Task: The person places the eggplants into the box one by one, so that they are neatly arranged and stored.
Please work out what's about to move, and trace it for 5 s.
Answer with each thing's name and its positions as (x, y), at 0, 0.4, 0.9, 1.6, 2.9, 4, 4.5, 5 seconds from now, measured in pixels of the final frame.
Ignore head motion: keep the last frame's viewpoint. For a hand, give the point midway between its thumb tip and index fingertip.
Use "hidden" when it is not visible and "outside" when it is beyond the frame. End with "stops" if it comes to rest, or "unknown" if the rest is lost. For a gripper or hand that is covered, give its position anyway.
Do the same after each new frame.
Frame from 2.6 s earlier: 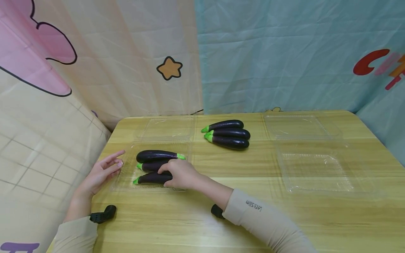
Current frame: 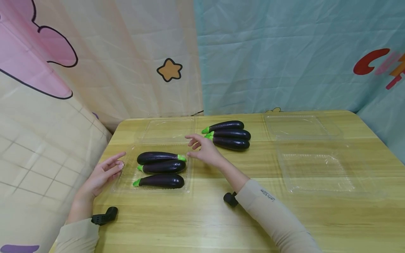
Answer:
clear plastic clamshell box: (159, 156) (159, 156) (159, 156) (160, 156) (159, 154) (153, 152) (152, 153) (153, 163)
right hand: (184, 146) (187, 142) (191, 140) (191, 142) (189, 141) (188, 146) (187, 147) (187, 151)

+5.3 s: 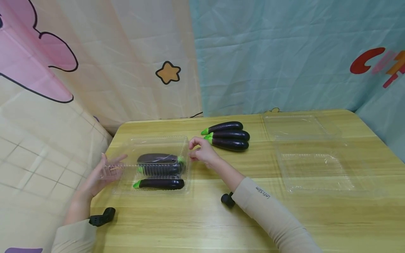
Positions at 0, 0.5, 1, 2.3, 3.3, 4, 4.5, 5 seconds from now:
left hand: (117, 157) (120, 161) (118, 160) (117, 166) (113, 179) stops
right hand: (187, 153) (187, 154) (187, 151) (187, 165) (185, 170) stops

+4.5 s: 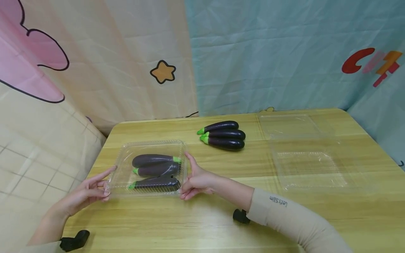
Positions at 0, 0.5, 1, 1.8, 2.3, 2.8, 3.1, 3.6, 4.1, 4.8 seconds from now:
left hand: (108, 180) (108, 181) (108, 181) (106, 181) (98, 174) (108, 163) (129, 160) (158, 156) (180, 158) (213, 163)
right hand: (182, 171) (181, 172) (182, 173) (185, 169) (192, 163) (202, 158) (212, 152) (232, 146) (253, 143) (296, 142)

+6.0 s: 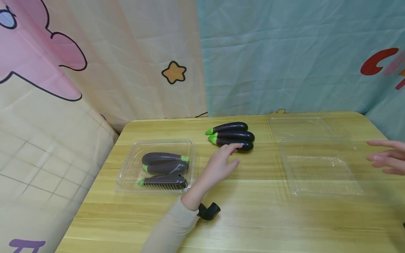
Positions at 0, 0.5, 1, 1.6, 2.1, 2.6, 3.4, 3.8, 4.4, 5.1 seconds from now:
purple eggplant with green stem: (233, 143) (233, 143) (233, 143) (234, 144) (235, 144) (235, 145) (237, 147) (237, 148) (242, 151) (249, 149)
left hand: (241, 153) (243, 151) (247, 147) (242, 143) (240, 142) (237, 145) (237, 147) (236, 149) (241, 154) (247, 152)

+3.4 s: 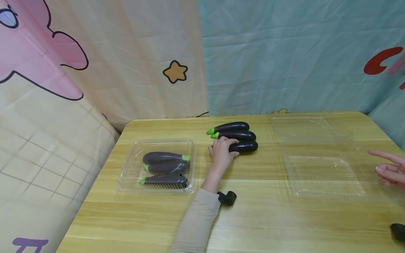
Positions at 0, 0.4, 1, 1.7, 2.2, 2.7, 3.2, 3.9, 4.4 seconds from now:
purple eggplant with green stem: (238, 147) (239, 147) (243, 151) (250, 148) (258, 145) (268, 143) (279, 144) (295, 146) (308, 152)
left hand: (239, 147) (237, 149) (242, 153) (248, 151) (255, 147) (266, 145) (278, 147) (294, 148) (305, 153)

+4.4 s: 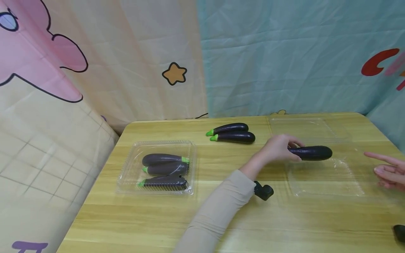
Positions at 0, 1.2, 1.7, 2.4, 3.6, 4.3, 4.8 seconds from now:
purple eggplant with green stem: (307, 153) (305, 157) (310, 158) (318, 162) stops
left hand: (304, 154) (306, 157) (311, 159) (316, 164) (303, 143) (267, 127) (250, 130)

